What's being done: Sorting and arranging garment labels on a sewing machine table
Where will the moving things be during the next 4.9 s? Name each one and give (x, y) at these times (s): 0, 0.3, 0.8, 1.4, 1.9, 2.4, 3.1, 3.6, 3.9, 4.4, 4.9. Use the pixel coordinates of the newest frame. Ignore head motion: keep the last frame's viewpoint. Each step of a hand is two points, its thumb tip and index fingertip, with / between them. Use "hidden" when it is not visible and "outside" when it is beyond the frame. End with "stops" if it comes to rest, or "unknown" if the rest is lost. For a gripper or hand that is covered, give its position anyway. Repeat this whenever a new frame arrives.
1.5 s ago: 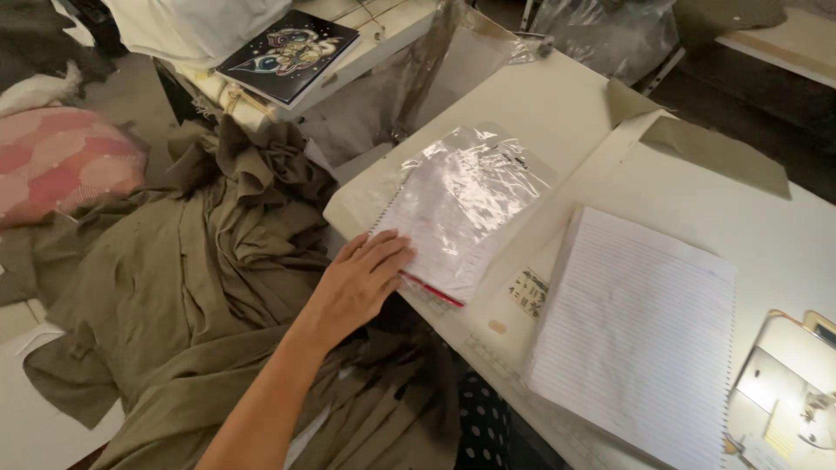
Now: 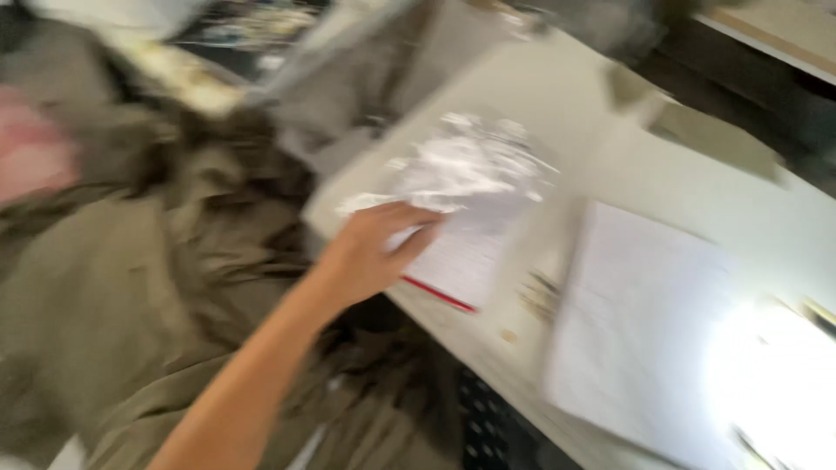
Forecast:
bunch of white printed garment label strips: hidden outside outside (608, 350) (625, 347) (651, 362) (655, 361) (622, 352) (616, 348) (613, 357) (604, 352)
left hand: (428, 231)/(438, 215) (374, 312)/(390, 265) outside (591, 351)/(561, 288) (584, 315)/(584, 280) (565, 316)/(577, 283) (563, 304)/(572, 281) (551, 296)/(553, 284) (551, 287)/(558, 281) (594, 330)/(588, 266) (567, 324)/(575, 305)

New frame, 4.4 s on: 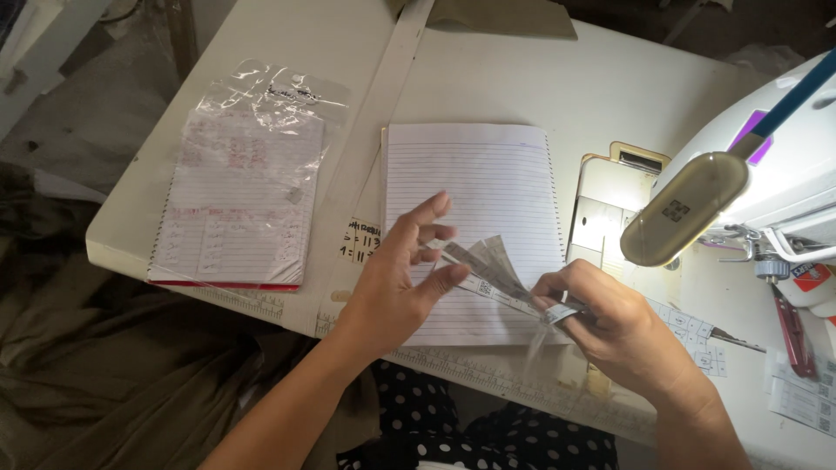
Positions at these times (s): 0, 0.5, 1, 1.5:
left hand: (463, 266)/(447, 201) (448, 266)/(451, 244) (448, 292)/(456, 271) (461, 335)/(460, 311)
right hand: (550, 307)/(542, 304) (529, 298)/(523, 287) (534, 292)/(523, 270) (577, 306)/(555, 301)

